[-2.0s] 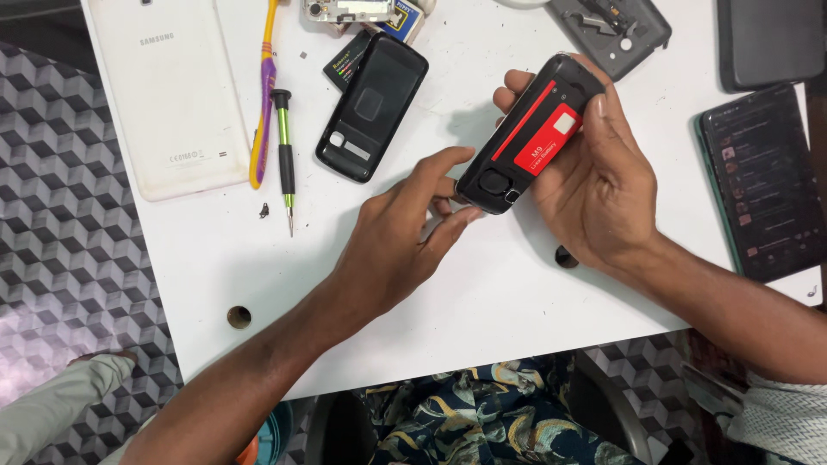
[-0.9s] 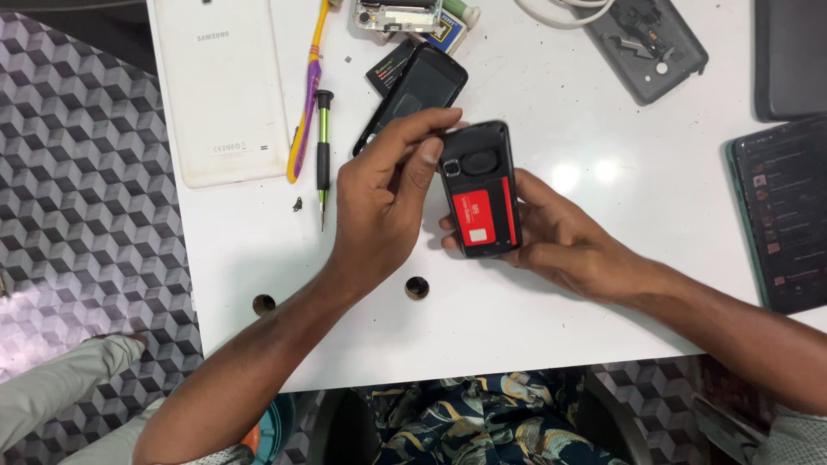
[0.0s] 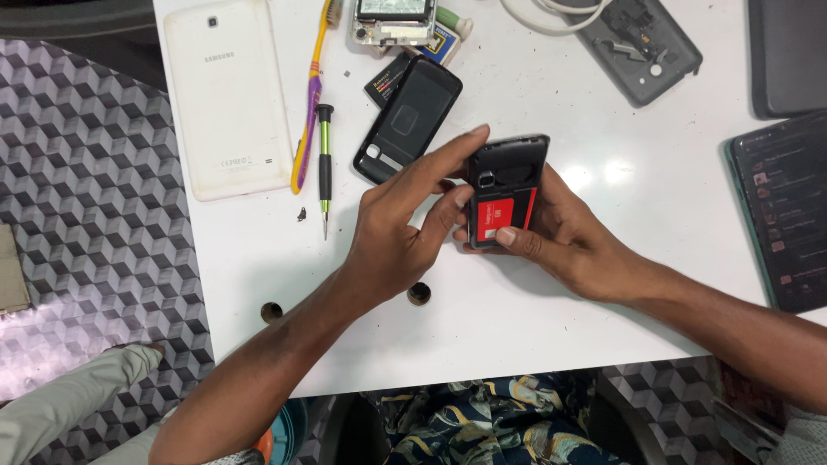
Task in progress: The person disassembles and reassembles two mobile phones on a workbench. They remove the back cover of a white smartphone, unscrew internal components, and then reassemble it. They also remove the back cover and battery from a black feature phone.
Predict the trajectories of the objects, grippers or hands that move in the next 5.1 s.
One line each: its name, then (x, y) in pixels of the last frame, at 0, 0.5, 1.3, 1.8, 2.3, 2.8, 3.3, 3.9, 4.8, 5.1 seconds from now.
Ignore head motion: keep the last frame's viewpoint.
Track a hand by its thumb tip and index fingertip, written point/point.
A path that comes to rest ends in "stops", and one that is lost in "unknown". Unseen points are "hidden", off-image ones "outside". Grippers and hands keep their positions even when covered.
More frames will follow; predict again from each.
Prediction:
black feature phone: (505, 192) (510, 201) (515, 168) (509, 167) (508, 170) (509, 171) (554, 143) (540, 157) (533, 157) (531, 159)
red and black battery: (503, 217) (507, 224) (508, 191) (505, 192) (498, 181) (501, 184) (389, 125) (406, 112) (446, 140) (407, 119)
left hand: (469, 195)/(474, 134) (476, 209)/(481, 152) (501, 252)/(510, 181) (502, 243)/(505, 176) (489, 228)/(520, 204) (488, 218)/(512, 203) (387, 142)/(358, 142) (386, 134)/(374, 90) (421, 155)/(420, 141) (401, 137)/(389, 103)
right hand: (503, 236)/(489, 163) (508, 246)/(492, 177) (550, 176)/(506, 139) (543, 180)/(498, 150) (539, 178)/(491, 154) (540, 180)/(494, 151) (586, 147)/(533, 126) (574, 161)/(521, 125) (569, 166)/(517, 130) (565, 165)/(513, 129)

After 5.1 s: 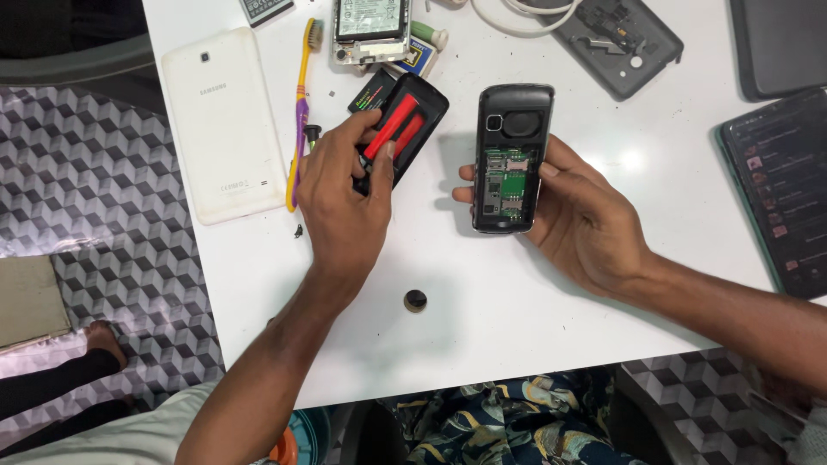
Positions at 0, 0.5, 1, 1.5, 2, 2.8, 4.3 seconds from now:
black feature phone: (512, 159) (513, 167) (516, 168) (513, 167) (508, 158) (501, 162) (491, 173)
red and black battery: (393, 129) (396, 144) (401, 143) (391, 141) (380, 141) (380, 141) (329, 155)
black phone back cover: (402, 133) (404, 141) (405, 137) (395, 136) (381, 140) (381, 140) (327, 149)
green and black screwdriver: (313, 139) (313, 139) (313, 139) (313, 139) (313, 139) (294, 114) (336, 166)
left hand: (386, 147)/(370, 116) (380, 151)/(372, 127) (429, 179)/(387, 113) (410, 160)/(361, 106) (288, 111)/(279, 134) (307, 129)/(293, 124) (351, 162)/(318, 150)
right hand: (544, 163)/(493, 131) (527, 187)/(497, 143) (515, 192)/(498, 147) (520, 221)/(501, 146) (510, 206)/(491, 146) (510, 196)/(481, 141) (511, 167)/(478, 145)

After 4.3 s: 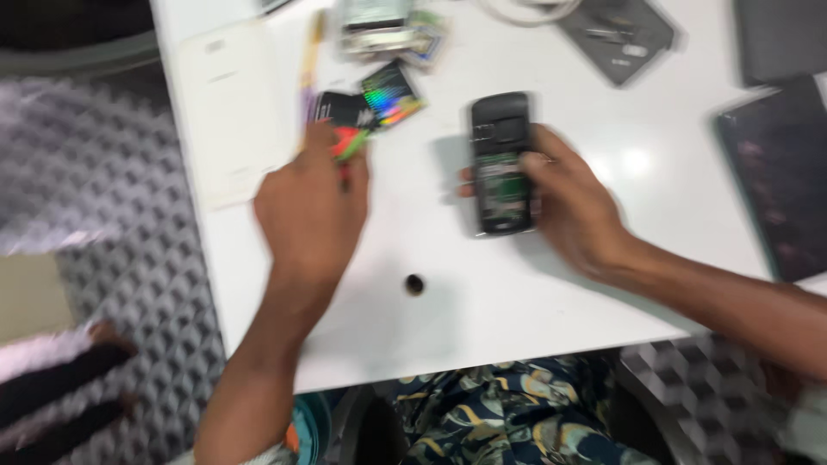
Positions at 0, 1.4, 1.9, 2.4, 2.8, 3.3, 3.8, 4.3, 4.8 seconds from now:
black feature phone: (501, 163) (490, 190) (470, 189) (472, 192) (468, 196) (464, 187) (457, 185) (460, 184) (467, 183)
green and black screwdriver: (346, 152) (371, 127) (361, 137) (348, 133) (344, 129) (345, 130) (343, 131) (341, 131) (350, 133)
left hand: (361, 150)/(328, 137) (384, 134)/(321, 82) (385, 150)/(308, 109) (379, 146)/(303, 113) (375, 144)/(304, 104) (378, 146)/(305, 104) (375, 144)/(300, 104) (372, 144)/(295, 102) (369, 146)/(298, 122)
right hand: (522, 156)/(488, 135) (487, 258)/(510, 145) (473, 262)/(490, 160) (486, 265)/(511, 189) (491, 268)/(526, 227) (491, 266)/(493, 177) (514, 239)/(492, 196) (503, 258)/(494, 222) (539, 196)/(508, 180)

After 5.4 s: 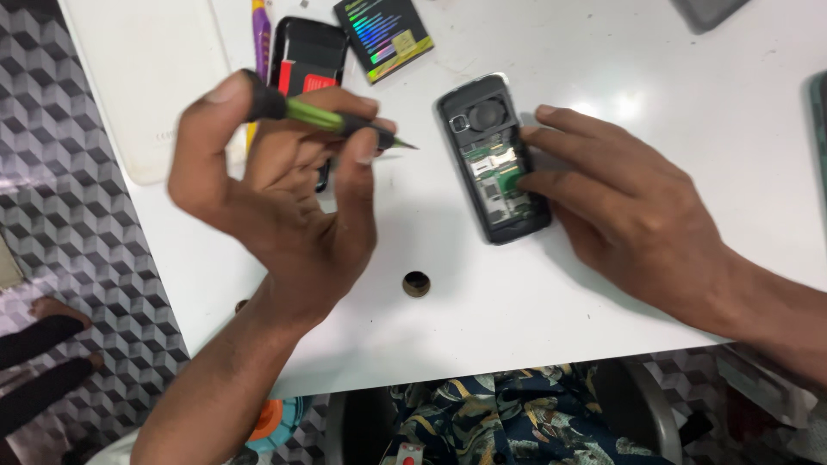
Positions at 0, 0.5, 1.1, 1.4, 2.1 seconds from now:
black feature phone: (494, 159) (501, 156) (507, 148) (517, 141) (518, 142)
green and black screwdriver: (331, 121) (407, 138) (433, 166) (464, 195) (483, 207)
left hand: (363, 130)/(245, 109) (431, 174)/(391, 131) (449, 196)/(428, 155) (469, 220)/(479, 185) (482, 232)/(502, 214)
right hand: (544, 204)/(530, 184) (554, 182)/(535, 174) (564, 189)/(546, 171) stops

